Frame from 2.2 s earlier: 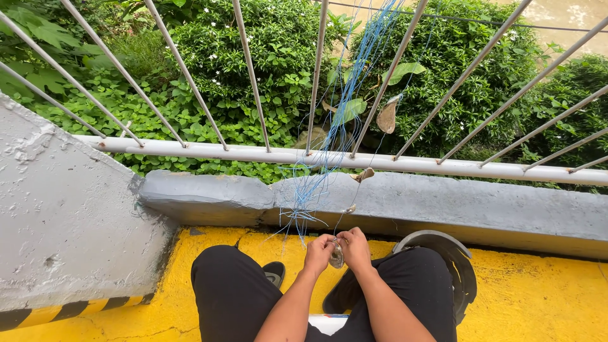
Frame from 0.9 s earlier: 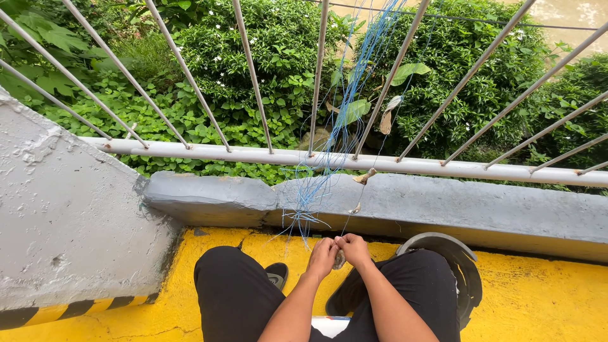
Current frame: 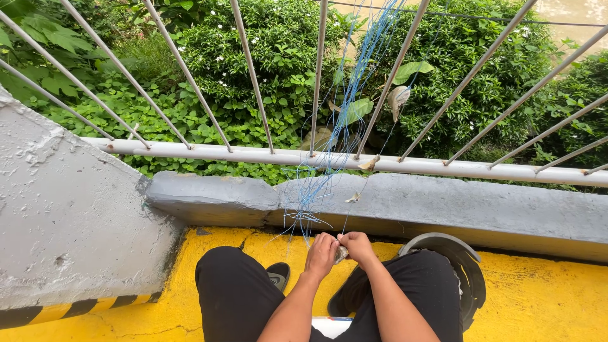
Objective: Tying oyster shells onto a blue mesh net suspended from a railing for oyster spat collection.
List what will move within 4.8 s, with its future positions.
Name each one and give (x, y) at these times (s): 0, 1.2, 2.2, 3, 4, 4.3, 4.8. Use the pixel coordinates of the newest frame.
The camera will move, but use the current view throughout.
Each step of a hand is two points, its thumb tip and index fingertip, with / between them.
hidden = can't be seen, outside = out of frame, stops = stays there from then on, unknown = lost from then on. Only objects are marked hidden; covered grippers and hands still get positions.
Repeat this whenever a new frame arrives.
small grey-white oyster shell: (341, 253) (343, 252) (344, 248) (334, 244) (345, 254) (343, 256) (350, 242)
left hand: (337, 241)/(334, 243) (341, 241)/(339, 242) (345, 255)/(343, 255) (344, 245)/(339, 237) (345, 243)/(339, 245) (344, 246)/(342, 245) (346, 251)/(342, 252)
right hand: (338, 234)/(338, 244) (342, 233)/(340, 240) (341, 232)/(340, 239) (340, 231)/(338, 237) (346, 221)/(344, 225) (347, 218)/(344, 222) (344, 221)/(342, 228)

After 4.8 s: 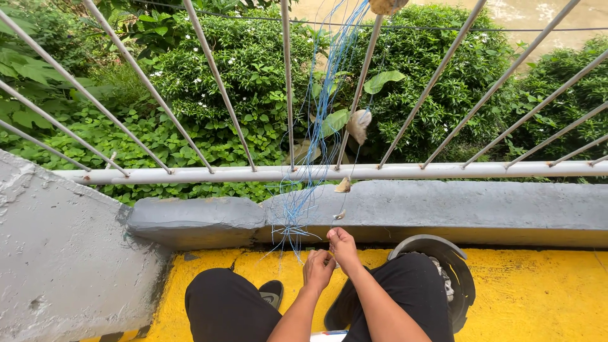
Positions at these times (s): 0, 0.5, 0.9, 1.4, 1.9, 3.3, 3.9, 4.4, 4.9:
small grey-white oyster shell: (337, 250) (343, 236) (355, 236) (383, 238) stops
large brown oyster shell: (388, 6) (388, 6) outside outside hidden outside outside (357, 15) (366, 10)
pinkish oyster shell: (358, 124) (358, 124) (358, 124) (358, 124) (358, 124) (358, 124) (358, 124) (338, 157) (302, 153)
blue string net: (320, 116) (320, 116) (320, 116) (327, 126) (346, 104) hidden hidden hidden hidden
left hand: (335, 259)/(331, 260) (325, 217)/(326, 209) (360, 13)/outside (368, 30)/(366, 18) outside (252, 172)/(262, 187) (365, 112)/(335, 75) (359, 111)/(367, 124) (325, 97)/(336, 111)
right hand: (330, 229)/(329, 236) (349, 225)/(349, 226) (364, 222)/(367, 222) outside outside outside outside outside outside

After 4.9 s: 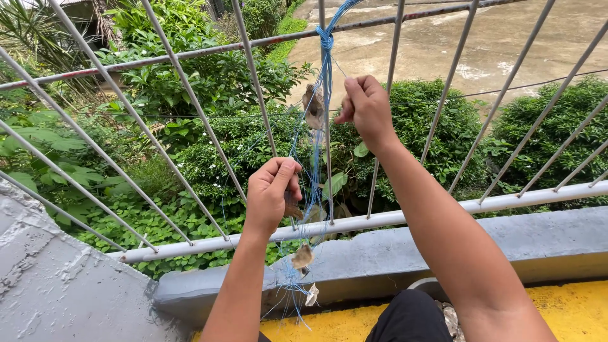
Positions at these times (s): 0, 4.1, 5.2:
pinkish oyster shell: (292, 206) (337, 170) (337, 170)
left hand: (290, 162)/(300, 170) (351, 182)/(357, 183) (312, 316)/(312, 316)
right hand: (346, 83)/(347, 92) outside outside

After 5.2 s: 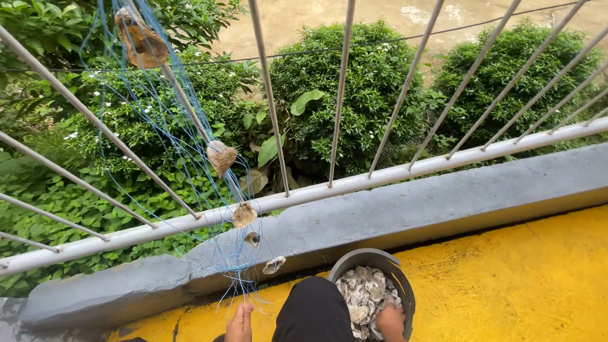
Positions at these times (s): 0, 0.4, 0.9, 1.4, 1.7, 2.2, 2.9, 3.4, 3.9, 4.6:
round white oyster shell: hidden hidden hidden hidden hidden hidden hidden (377, 250) (384, 289) hidden
left hand: (248, 303)/(249, 302) (260, 304)/(261, 305) (260, 304)/(261, 311) (263, 310)/(263, 311) (261, 310)/(263, 313) (265, 307)/(266, 310) (265, 306)/(266, 309) (276, 303)/(280, 312) (269, 306)/(273, 322) (266, 302)/(268, 318)
right hand: (377, 310)/(390, 303) (399, 287)/(396, 286) (386, 304)/(392, 296) (356, 288)/(355, 275) (371, 277)/(369, 279) (387, 277)/(383, 283) (343, 286)/(347, 273) (388, 257)/(381, 252) (392, 290)/(392, 291) (361, 313)/(362, 298)

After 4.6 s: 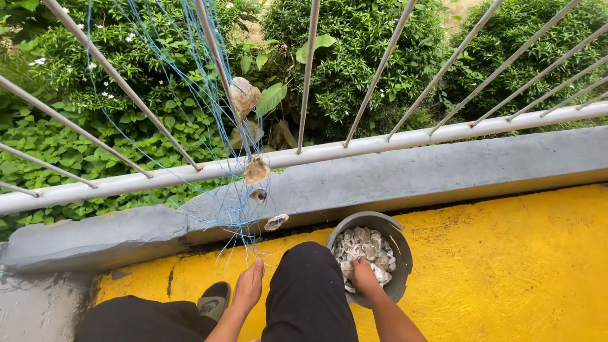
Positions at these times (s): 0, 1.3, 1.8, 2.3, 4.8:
flat white oyster shell: hidden hidden (373, 214) (256, 222) (223, 263)
left hand: (260, 261)/(261, 275) (256, 260)/(258, 277) (270, 259)/(272, 276) (281, 261)/(282, 281) (223, 275)/(230, 283)
right hand: (350, 274)/(352, 261) (332, 248)/(339, 241) (384, 215)/(380, 209) (268, 210)/(263, 210) (328, 309)/(317, 321)

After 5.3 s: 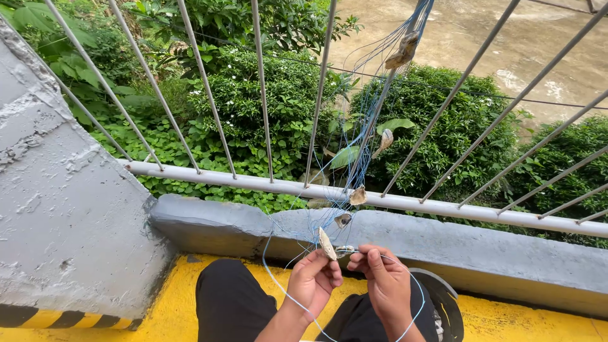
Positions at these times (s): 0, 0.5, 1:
flat white oyster shell: (327, 244) (338, 249) (345, 252)
left hand: (324, 255)/(329, 256) (334, 258)/(340, 261) (348, 263)/(353, 271)
right hand: (375, 253)/(362, 248) (379, 256)/(365, 251) (361, 249)/(341, 238)

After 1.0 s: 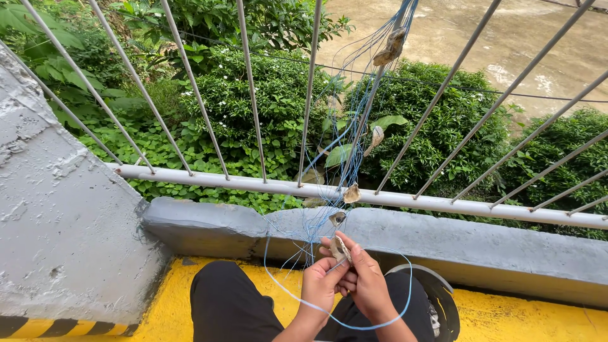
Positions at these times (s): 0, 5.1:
left hand: (343, 261)/(349, 268) (415, 51)/(415, 41)

